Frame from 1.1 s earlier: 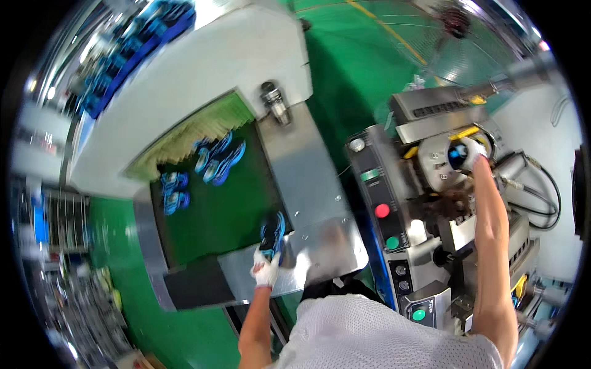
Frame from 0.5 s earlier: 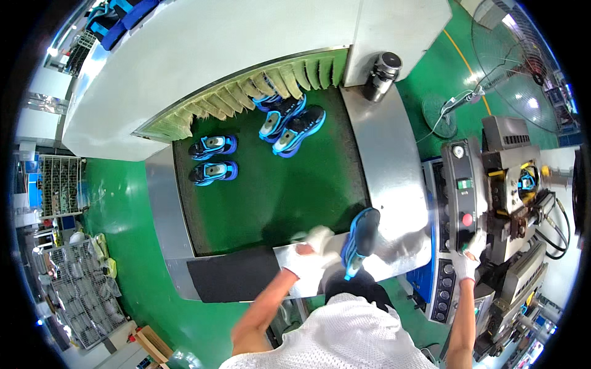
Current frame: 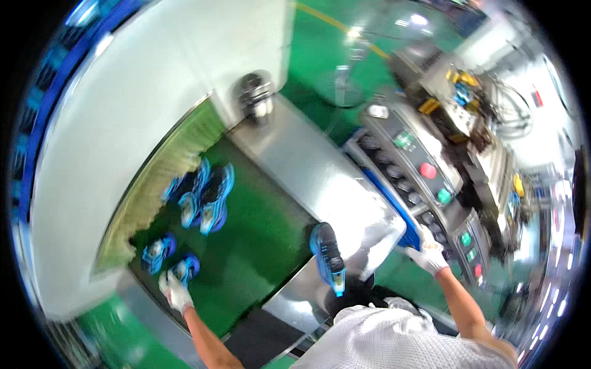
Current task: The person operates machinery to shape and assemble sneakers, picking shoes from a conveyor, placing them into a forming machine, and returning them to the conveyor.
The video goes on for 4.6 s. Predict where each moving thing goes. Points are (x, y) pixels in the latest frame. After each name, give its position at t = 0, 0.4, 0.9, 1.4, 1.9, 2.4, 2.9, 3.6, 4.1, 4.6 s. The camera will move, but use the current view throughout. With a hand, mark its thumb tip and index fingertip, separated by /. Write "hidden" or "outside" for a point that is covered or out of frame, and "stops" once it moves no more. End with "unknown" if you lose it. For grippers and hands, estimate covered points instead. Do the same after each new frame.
black and blue sneaker: (327, 256) (327, 256) (327, 256) (327, 256) (327, 256) (327, 256) (327, 256) (321, 234) (420, 287) (463, 357)
black and blue sneaker: (185, 270) (377, 229) (486, 273) (490, 289) (511, 210) (494, 187) (511, 199) (511, 199) (511, 199) hidden
black and blue sneaker: hidden (506, 203) (506, 203) (495, 196) (485, 224) (346, 244) (358, 235) (356, 237) (426, 306) outside
left hand: (169, 273)/(165, 273) (385, 255)/(387, 246) (511, 222)/(514, 204) (497, 194)/(492, 186) (478, 233)/(480, 209) (347, 256)/(326, 250) (366, 256)/(343, 246) (324, 255)/(301, 245) (412, 308)/(400, 275) (454, 359)/(465, 348)
right hand: (408, 251)/(417, 229) (374, 271)/(382, 243) (483, 287)/(480, 276) (485, 302)/(480, 295) (514, 211)/(509, 209) (492, 186)/(491, 190) (440, 230)/(456, 214) (354, 249)/(363, 244) (422, 317)/(405, 319) outside

